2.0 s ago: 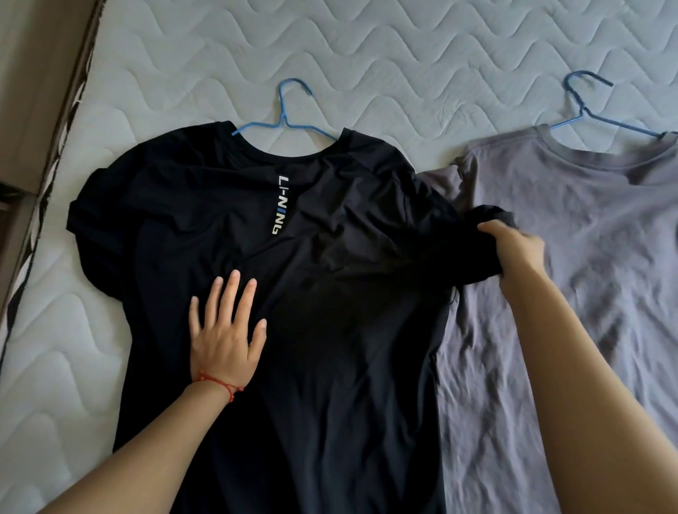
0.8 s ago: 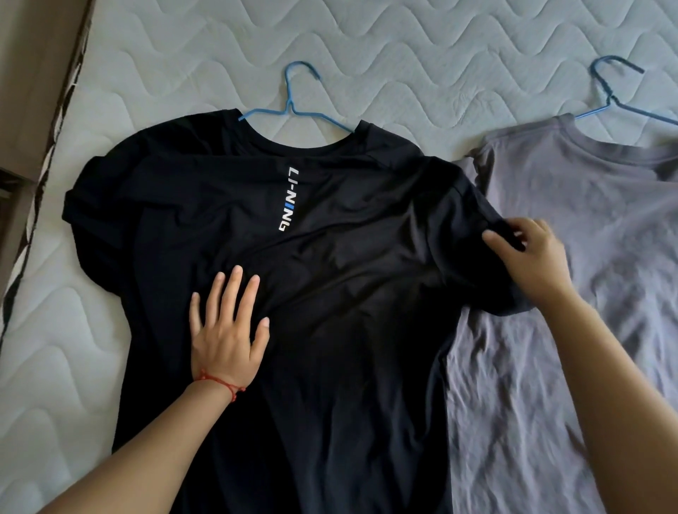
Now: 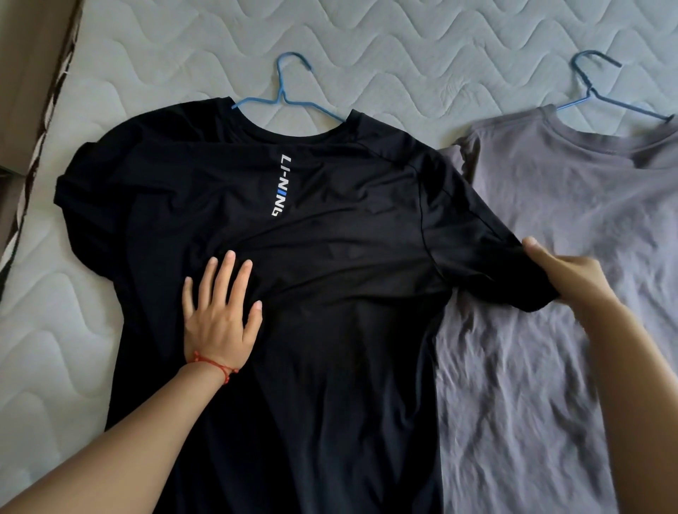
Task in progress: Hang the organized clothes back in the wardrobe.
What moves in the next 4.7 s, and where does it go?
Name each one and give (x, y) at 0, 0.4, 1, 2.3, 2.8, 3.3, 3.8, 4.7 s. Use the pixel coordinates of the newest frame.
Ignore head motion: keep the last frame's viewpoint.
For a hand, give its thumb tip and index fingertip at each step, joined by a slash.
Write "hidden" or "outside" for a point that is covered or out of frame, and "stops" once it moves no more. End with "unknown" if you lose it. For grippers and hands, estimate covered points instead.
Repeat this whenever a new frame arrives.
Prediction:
black T-shirt on blue hanger: (281, 305) (280, 308) (283, 310) (268, 298) (272, 299) (268, 300) stops
left hand: (257, 302)/(245, 264) (256, 301)/(245, 265) (257, 302)/(245, 265) (157, 159)/(143, 159) (7, 224)/outside (76, 195)/(77, 207) (21, 251)/(29, 272) outside
right hand: (514, 237)/(518, 265) (524, 259)/(520, 256) (292, 255)/(302, 235) (273, 262)/(285, 232) stops

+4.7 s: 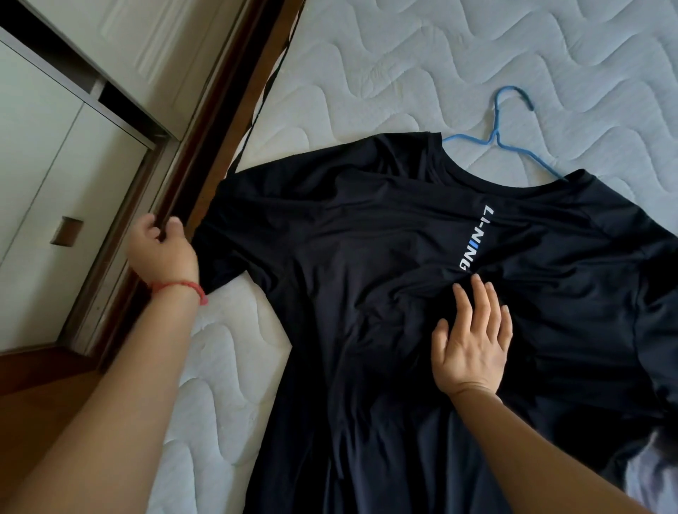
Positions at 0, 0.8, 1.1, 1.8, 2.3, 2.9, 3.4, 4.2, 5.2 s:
black T-shirt on blue hanger: (440, 358) (433, 419) (422, 421) (416, 433) (413, 439) (425, 459) (434, 441) (420, 359) outside
left hand: (174, 217)/(155, 214) (286, 382)/(283, 406) (204, 400)/(202, 409) (207, 450)/(201, 459) outside outside (388, 378)/(385, 349) (458, 146)/(443, 148) outside
right hand: (443, 317)/(461, 285) (505, 451)/(513, 413) outside/(602, 499) outside outside outside (560, 444)/(587, 410) (548, 408)/(569, 373) outside

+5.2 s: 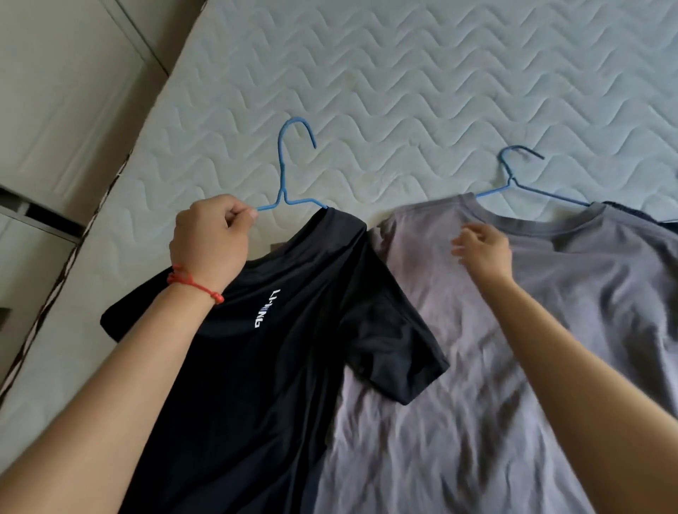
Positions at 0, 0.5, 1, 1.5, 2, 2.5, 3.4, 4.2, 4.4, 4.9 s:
black T-shirt on blue hanger: (260, 403) (258, 364) (253, 382) (172, 456) hidden hidden hidden hidden hidden hidden
grey T-shirt on blue hanger: (519, 387) (481, 350) (491, 358) (497, 384) outside hidden hidden hidden hidden hidden
left hand: (246, 206)/(252, 210) (232, 191)/(241, 197) (237, 199)/(243, 207) (126, 222)/(139, 235) unknown
right hand: (463, 234)/(456, 229) (436, 193)/(450, 207) (444, 215)/(449, 221) (427, 201)/(422, 220) unknown

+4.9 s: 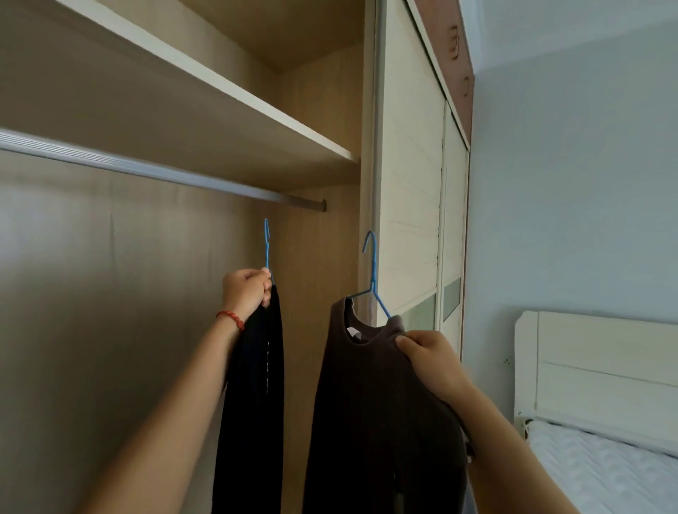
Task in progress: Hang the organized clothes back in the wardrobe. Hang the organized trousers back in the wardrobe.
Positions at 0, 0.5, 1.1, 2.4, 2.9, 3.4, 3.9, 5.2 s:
black T-shirt on blue hanger: (252, 424) (259, 348) (244, 318) (241, 363) (236, 362) (236, 362) (236, 362) hidden
grey T-shirt on blue hanger: (381, 435) (337, 348) (318, 313) (302, 338) (301, 342) (301, 342) hidden hidden
left hand: (267, 269)/(274, 279) (263, 232)/(269, 236) (255, 207)/(260, 210) (241, 275)/(243, 268) (241, 500)/(244, 501) outside unknown
right hand: (397, 334)/(394, 359) (342, 267)/(339, 283) (316, 235)/(318, 244) (319, 299)/(320, 295) (331, 494)/(329, 496) outside outside unknown

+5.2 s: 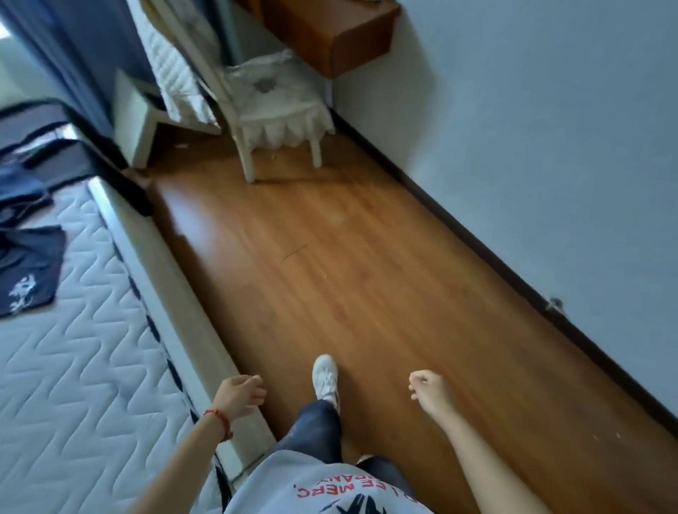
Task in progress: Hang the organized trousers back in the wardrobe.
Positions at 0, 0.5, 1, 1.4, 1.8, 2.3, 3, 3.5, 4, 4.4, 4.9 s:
navy shorts on purple hanger: (21, 244) (21, 244) (21, 244) (21, 244) (21, 244) (21, 244) (21, 244) (21, 275) (30, 290) (18, 284) (5, 273)
black trousers on purple hanger: (53, 146) (53, 146) (53, 146) (53, 146) (53, 146) (53, 146) (53, 146) outside outside outside outside
left hand: (260, 377)/(265, 384) (212, 258)/(218, 263) (166, 195)/(172, 197) (114, 173)/(118, 169) (38, 133)/(37, 128) outside outside outside outside outside outside
right hand: (412, 379)/(405, 383) (336, 238)/(331, 240) (264, 151)/(262, 155) (174, 107)/(172, 110) (114, 80)/(113, 84) (20, 79)/(22, 83) outside outside outside outside outside

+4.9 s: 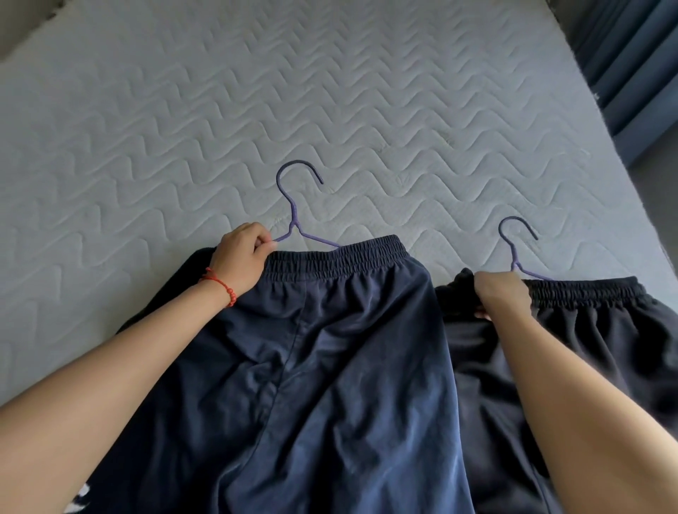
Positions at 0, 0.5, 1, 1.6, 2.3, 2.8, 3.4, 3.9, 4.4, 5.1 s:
navy shorts on purple hanger: (291, 387) (263, 395) outside hidden hidden hidden hidden hidden hidden hidden
black trousers on purple hanger: (572, 408) (598, 407) (612, 343) (27, 437) hidden hidden hidden hidden hidden hidden
left hand: (270, 239)/(265, 242) (193, 193)/(196, 202) unknown
right hand: (481, 281)/(480, 290) (519, 253)/(507, 276) unknown

